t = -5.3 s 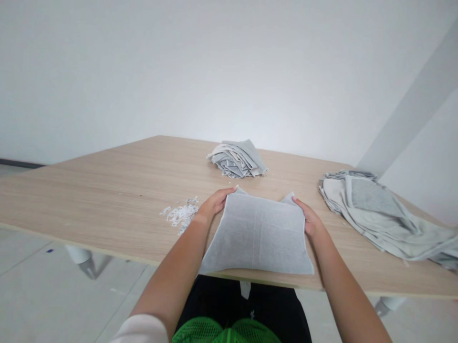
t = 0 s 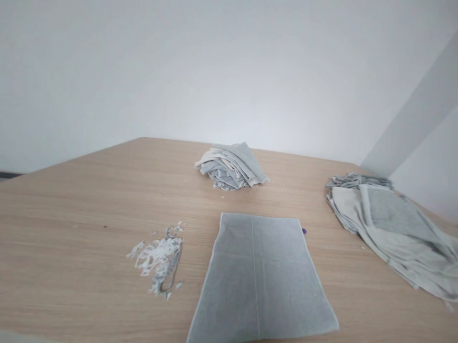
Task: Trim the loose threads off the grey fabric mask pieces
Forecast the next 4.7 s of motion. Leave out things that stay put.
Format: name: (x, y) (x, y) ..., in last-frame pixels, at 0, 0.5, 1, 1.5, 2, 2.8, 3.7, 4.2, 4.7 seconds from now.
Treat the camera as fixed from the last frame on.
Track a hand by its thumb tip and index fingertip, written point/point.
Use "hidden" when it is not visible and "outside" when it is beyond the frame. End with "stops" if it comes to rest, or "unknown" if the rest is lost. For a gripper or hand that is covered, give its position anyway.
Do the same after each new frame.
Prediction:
grey fabric piece with white edging: (260, 273) (260, 273) (260, 273) (260, 265) (260, 263) (259, 263) (259, 269) stops

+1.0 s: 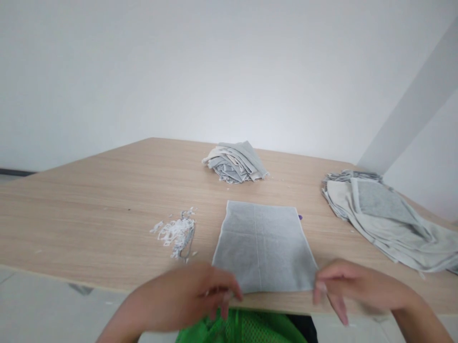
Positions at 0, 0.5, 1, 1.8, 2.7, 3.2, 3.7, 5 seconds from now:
left hand: (216, 264)/(218, 264) (232, 199)/(225, 205) (232, 201)/(236, 196) (226, 200)/(232, 195) (269, 207)/(271, 205) (268, 206)/(270, 204) (268, 207)/(268, 204) (269, 203)/(269, 202)
right hand: (318, 280)/(314, 302) (291, 204)/(293, 209) (292, 208)/(292, 208) (285, 202)/(285, 205) (279, 208)/(274, 206) (275, 207)/(273, 207) (277, 206)/(275, 206) (274, 206)/(271, 201)

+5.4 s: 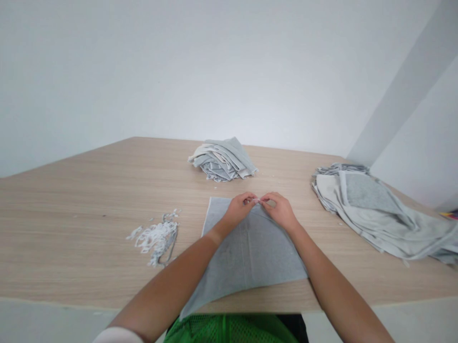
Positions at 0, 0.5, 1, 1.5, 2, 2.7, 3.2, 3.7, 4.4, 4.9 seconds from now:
grey fabric piece with white edging: (250, 249) (250, 247) (250, 247) (251, 247) (248, 244) (250, 242) (241, 244) stops
left hand: (258, 201)/(257, 202) (257, 200)/(257, 201) (257, 200)/(257, 199) (256, 203)/(256, 199) (233, 200)/(231, 197) (223, 199)/(226, 194) (224, 200)/(226, 193) unknown
right hand: (262, 202)/(261, 203) (264, 200)/(261, 200) (263, 200)/(261, 200) (263, 201)/(261, 202) (280, 197)/(278, 196) (271, 197)/(267, 196) (230, 195)/(231, 199) stops

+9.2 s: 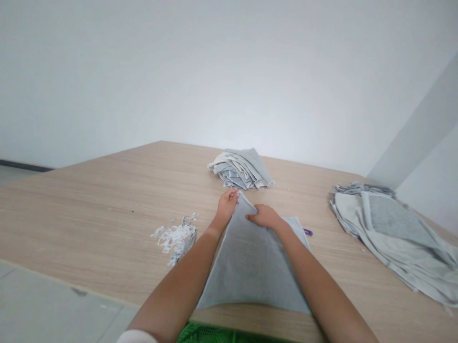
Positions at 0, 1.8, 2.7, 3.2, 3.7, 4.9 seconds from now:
grey fabric piece with white edging: (255, 257) (400, 225) (393, 224) stops
grey fabric piece with white edging: (255, 163) (255, 163) (250, 160) (273, 146) (304, 197) (271, 237)
left hand: (240, 194)/(240, 193) (244, 207)/(248, 208) (243, 208)/(247, 209) (243, 207)/(248, 208) (272, 212)/(263, 191) (268, 216)/(266, 225)
right hand: (248, 218)/(252, 215) (346, 192)/(342, 190) (263, 181)/(266, 179) (298, 149)/(295, 157) (329, 193)/(327, 216) (269, 223)/(265, 232)

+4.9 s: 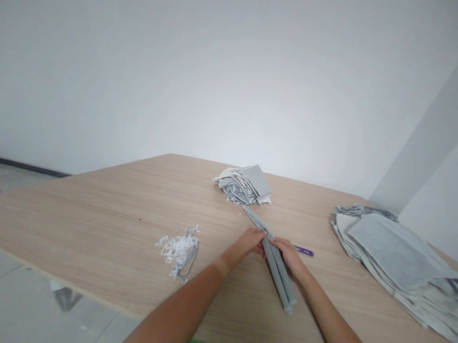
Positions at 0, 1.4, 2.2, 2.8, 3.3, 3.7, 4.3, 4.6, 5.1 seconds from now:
grey fabric piece with white edging: (273, 252) (272, 255) (268, 247) (270, 246) (273, 248) (269, 250) (269, 252) (266, 254) (263, 256)
left hand: (270, 232)/(268, 241) (265, 243)/(268, 241) (250, 236)/(251, 233) (259, 241)/(259, 242) (262, 252)/(271, 252) (277, 271)/(289, 273) (285, 286)/(296, 291) (285, 293)/(297, 297) (281, 298)/(301, 304)
right hand: (271, 238)/(267, 248) (276, 245)/(272, 240) (285, 247)/(279, 246) (283, 243)/(282, 240) (285, 243)/(283, 238) (287, 242)/(284, 237) (282, 240)/(279, 239) (276, 241)/(274, 235) (275, 234)/(274, 233)

